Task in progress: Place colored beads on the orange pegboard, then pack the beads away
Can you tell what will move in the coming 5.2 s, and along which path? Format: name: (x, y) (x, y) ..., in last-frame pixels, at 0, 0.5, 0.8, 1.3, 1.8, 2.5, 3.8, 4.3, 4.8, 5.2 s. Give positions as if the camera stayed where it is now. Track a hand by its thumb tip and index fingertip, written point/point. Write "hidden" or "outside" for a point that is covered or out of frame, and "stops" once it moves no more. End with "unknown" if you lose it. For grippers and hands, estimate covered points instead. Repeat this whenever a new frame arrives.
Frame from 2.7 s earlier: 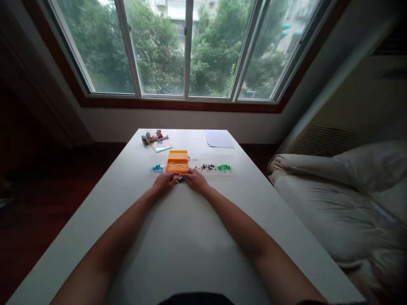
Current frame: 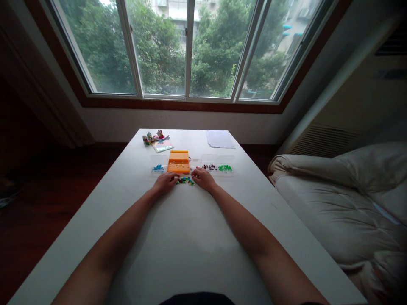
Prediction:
small dark brown bead: hidden hidden (190, 176) (204, 167) hidden hidden hidden hidden hidden hidden
right hand: (195, 177)/(193, 177) (191, 179)/(189, 179) (191, 179)/(191, 179) (208, 165)/(206, 164) (201, 172)/(198, 171) (195, 177)/(194, 177) (190, 179)/(187, 178) stops

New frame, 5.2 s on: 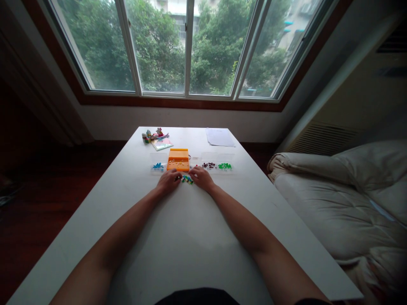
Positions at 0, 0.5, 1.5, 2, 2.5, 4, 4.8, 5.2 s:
small blue bead: (180, 175) (179, 176) (159, 164) hidden hidden hidden hidden hidden
small green bead: hidden hidden hidden hidden hidden hidden (192, 175) (198, 166)
left hand: (180, 179)/(181, 179) (180, 180)/(181, 179) (161, 165)/(161, 163) (171, 171)/(173, 172) (174, 176)/(176, 176) (177, 177)/(178, 178) stops
right hand: (191, 175)/(189, 176) (191, 175)/(190, 176) (190, 175)/(189, 176) (185, 184)/(182, 182) (185, 181)/(183, 181) (192, 182)/(193, 179) (191, 178)/(193, 178) (200, 166)/(199, 167)

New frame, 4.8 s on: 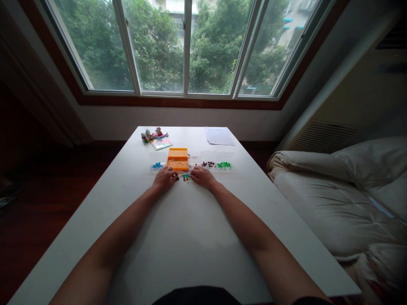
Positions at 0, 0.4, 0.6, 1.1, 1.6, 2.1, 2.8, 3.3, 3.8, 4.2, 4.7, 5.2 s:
small green bead: (191, 174) (198, 165) (212, 159) (227, 159) hidden hidden hidden hidden hidden hidden hidden hidden
small dark brown bead: hidden hidden hidden hidden hidden (190, 174) (196, 166) (211, 160) hidden hidden hidden hidden
left hand: (176, 176)/(178, 177) (177, 177)/(178, 177) (178, 178)/(178, 178) (177, 177)/(178, 178) (177, 178)/(179, 178) (175, 177)/(178, 177) (176, 177)/(179, 176) (176, 176)/(178, 177) (172, 172)/(174, 173) (167, 170)/(170, 170) (167, 171)/(170, 171) (170, 173)/(172, 174)
right hand: (191, 177)/(192, 177) (199, 165)/(198, 166) (214, 158)/(213, 158) (226, 159)/(226, 159) (222, 158)/(220, 158) (193, 178)/(191, 176) (197, 167)/(196, 168) (212, 162)/(210, 159) (192, 170)/(189, 170) (180, 186)/(173, 183) (181, 184)/(174, 181) (199, 164)/(197, 160)

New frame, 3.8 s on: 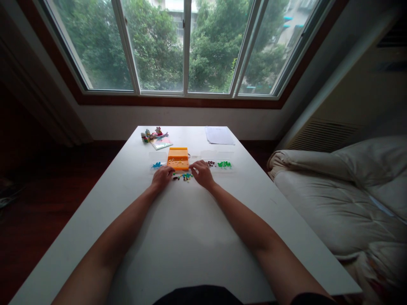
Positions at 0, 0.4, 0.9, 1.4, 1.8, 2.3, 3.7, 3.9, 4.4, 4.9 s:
left hand: (172, 172)/(175, 172) (167, 170)/(170, 170) (168, 171)/(170, 171) (171, 173)/(172, 173) (171, 175)/(173, 175) (174, 176)/(174, 176) (180, 178)/(185, 176) (179, 178)/(186, 176) (174, 175)/(183, 171) (153, 167)/(158, 161)
right hand: (192, 170)/(190, 170) (180, 185)/(174, 183) (181, 184)/(175, 181) (200, 164)/(197, 160) (205, 162)/(203, 159) (199, 165)/(197, 163) (193, 170)/(191, 170) stops

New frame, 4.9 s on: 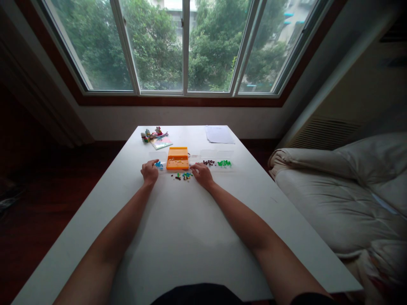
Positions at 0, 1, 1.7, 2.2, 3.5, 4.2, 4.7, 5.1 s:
small green bead: hidden hidden hidden hidden hidden (177, 175) (209, 156) (224, 157)
left hand: (153, 166)/(158, 161) (159, 166)/(162, 162) (162, 166)/(165, 164) (163, 167)/(167, 165) stops
right hand: (193, 169)/(190, 170) (182, 181)/(176, 179) (183, 179)/(177, 178) (181, 182)/(176, 180) (178, 183)/(174, 179) (179, 182)/(174, 179) (211, 156)/(208, 154) (228, 156)/(224, 155)

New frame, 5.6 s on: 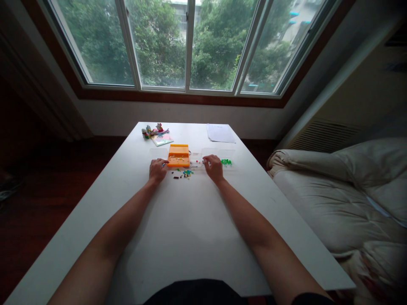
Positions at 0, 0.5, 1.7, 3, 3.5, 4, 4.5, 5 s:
left hand: (166, 165)/(169, 163) (166, 165)/(169, 163) (176, 171)/(180, 170) (183, 179)/(191, 174) (175, 171)/(179, 169) (172, 171)/(176, 170) (172, 177)/(173, 177) (170, 162)/(171, 160)
right hand: (206, 160)/(204, 160) (177, 182)/(175, 178) (212, 159)/(211, 154) (196, 170)/(195, 170) (191, 169)/(189, 168) (189, 165)/(186, 164) (190, 169)/(186, 169) (189, 170)/(186, 170)

